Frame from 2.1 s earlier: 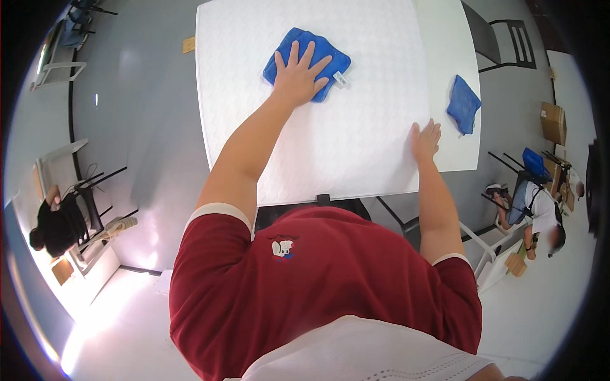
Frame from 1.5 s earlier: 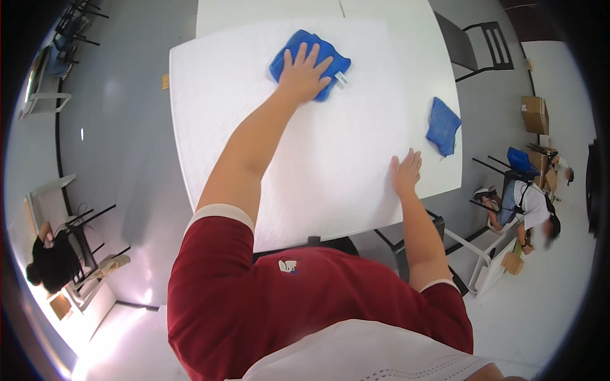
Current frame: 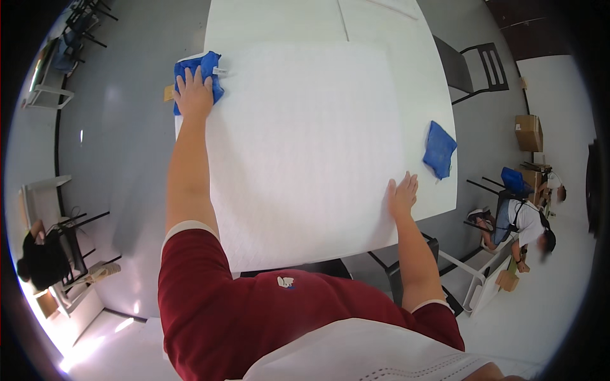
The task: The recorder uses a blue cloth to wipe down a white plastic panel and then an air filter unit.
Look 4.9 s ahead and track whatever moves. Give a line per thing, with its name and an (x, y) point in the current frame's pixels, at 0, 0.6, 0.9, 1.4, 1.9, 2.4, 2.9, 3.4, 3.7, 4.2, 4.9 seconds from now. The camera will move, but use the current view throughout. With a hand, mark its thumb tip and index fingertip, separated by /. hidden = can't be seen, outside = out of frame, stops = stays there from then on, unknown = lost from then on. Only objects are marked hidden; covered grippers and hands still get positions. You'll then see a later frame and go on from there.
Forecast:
blue cloth with white tag: (197, 82) (218, 179) (253, 202) (291, 175) (150, 203) (162, 192) (267, 175) (270, 170) (335, 165) (394, 199) (389, 153)
left hand: (210, 76)/(199, 65) (236, 189)/(223, 168) (271, 216)/(260, 194) (302, 193)/(308, 172) (141, 206)/(144, 197) (150, 201)/(154, 185) (214, 186)/(202, 169) (192, 232)/(176, 219) (205, 216)/(189, 200) (221, 215)/(204, 196) (284, 208)/(261, 165)
right hand: (391, 181)/(409, 173) (390, 171)/(409, 164) (391, 168)/(409, 162) unknown

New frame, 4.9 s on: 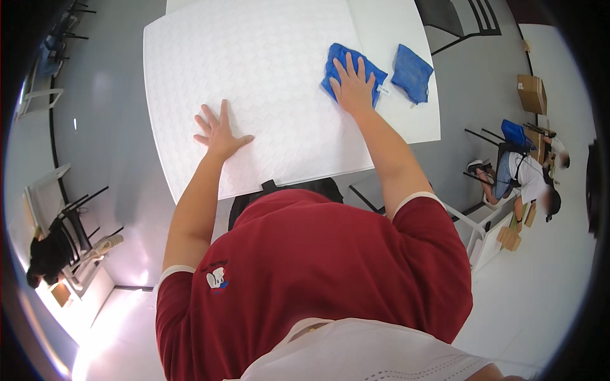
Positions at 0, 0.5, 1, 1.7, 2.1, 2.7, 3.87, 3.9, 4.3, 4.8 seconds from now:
blue cloth with white tag: (353, 76) (340, 28) (301, 28) (240, 42) (263, 63) hidden (219, 125) (220, 125) (203, 92) (192, 89)
right hand: (332, 79)/(338, 59) (321, 28)/(325, 13) (280, 33)/(282, 16) (222, 56)/(217, 39) (244, 78)/(241, 59) unknown

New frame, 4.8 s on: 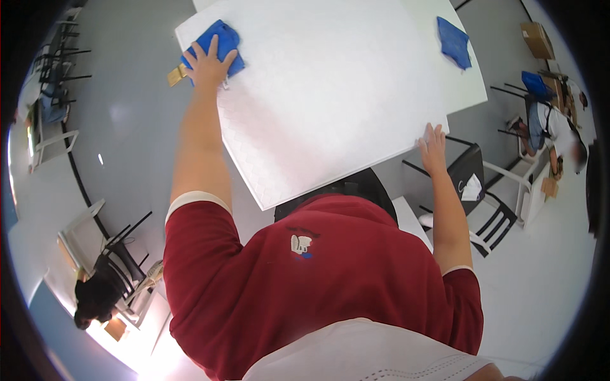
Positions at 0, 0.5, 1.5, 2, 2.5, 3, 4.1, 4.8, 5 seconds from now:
blue cloth with white tag: (248, 83) (234, 83) (312, 62) (378, 55) (410, 94) (400, 116) (242, 148) (284, 150) (266, 151)
right hand: (421, 139)/(430, 123) (418, 138)/(427, 121) (432, 129)/(432, 120) (430, 127)/(424, 121) (428, 126)/(422, 119) (431, 122)/(425, 116) (439, 118)/(436, 112) stops

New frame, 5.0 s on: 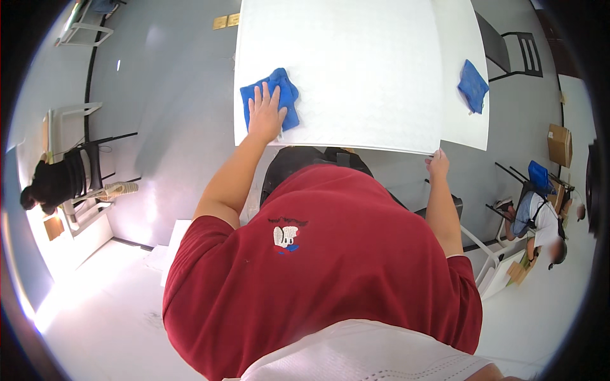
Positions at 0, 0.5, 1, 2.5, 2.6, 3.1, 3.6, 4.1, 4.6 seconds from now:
blue cloth with white tag: (270, 101) (283, 77) (352, 106) (415, 110) (414, 122) (400, 136) (280, 127) (250, 125) (263, 75)
left hand: (284, 109)/(275, 87) (297, 82)/(292, 65) (365, 119)/(368, 99) (419, 126)/(429, 113) (416, 138)/(429, 127) (388, 157)/(416, 148) (279, 146)/(299, 135) (249, 142)/(260, 123) (279, 82)/(277, 61)
right hand: (437, 151)/(436, 147) (434, 147)/(434, 142) (429, 147)/(427, 142) (422, 148)/(417, 144) (423, 147)/(416, 145) (433, 153)/(420, 150) (434, 158)/(426, 157) (448, 155)/(448, 151) (394, 150)/(405, 135)

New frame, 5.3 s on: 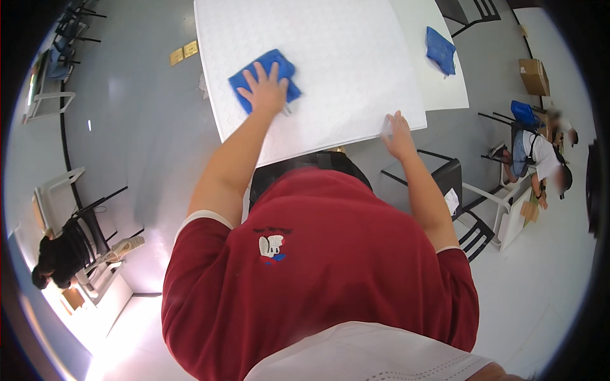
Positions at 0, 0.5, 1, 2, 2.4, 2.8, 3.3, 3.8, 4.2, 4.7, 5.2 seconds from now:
blue cloth with white tag: (264, 81) (309, 101) (333, 98) (394, 50) (307, 33) (295, 19) (369, 18) (344, 58) (388, 68) (386, 72) (339, 90)
left hand: (285, 80)/(274, 64) (221, 101)/(227, 95) (222, 133)/(212, 122) (273, 143)/(242, 112) (273, 145)/(241, 113) (273, 147)/(240, 115) (274, 144)/(242, 112) (274, 143)/(242, 111) (271, 142)/(239, 110) (274, 137)/(242, 108) (217, 182)/(198, 166)
right hand: (383, 132)/(389, 114) (314, 112)/(314, 87) (313, 113)/(311, 94) (378, 50)/(378, 37) (290, 45)/(283, 30) (278, 30)/(270, 16) (352, 16)/(356, 5) (329, 76)/(321, 57) (374, 78)/(371, 62) (368, 76)/(370, 60) (327, 111)/(321, 93)

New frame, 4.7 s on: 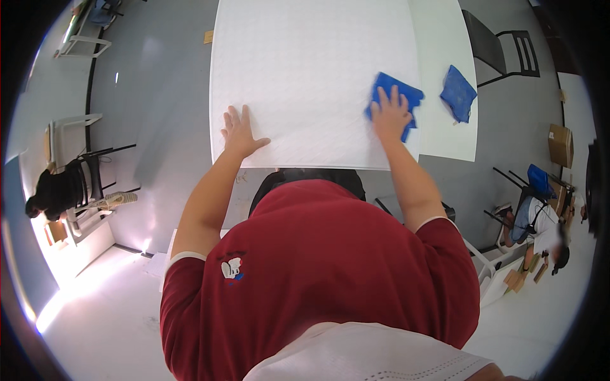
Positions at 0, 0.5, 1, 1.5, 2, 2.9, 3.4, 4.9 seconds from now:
blue cloth with white tag: (394, 104) (338, 112) (430, 185) (441, 205) (432, 146) (385, 84) (366, 52) (351, 111)
left hand: (265, 141)/(243, 106) (207, 167)/(194, 148) (203, 151)/(190, 138) (207, 143)/(196, 127) (210, 151)/(198, 138) (217, 165)/(199, 147) (256, 167)/(244, 140) (247, 161)/(247, 134)
right hand: (374, 104)/(380, 88) (321, 129)/(319, 111) (442, 181)/(440, 174) (454, 222)/(455, 206) (452, 149)/(446, 139) (367, 89)/(372, 70) (344, 51)/(354, 36) (328, 126)/(333, 103)

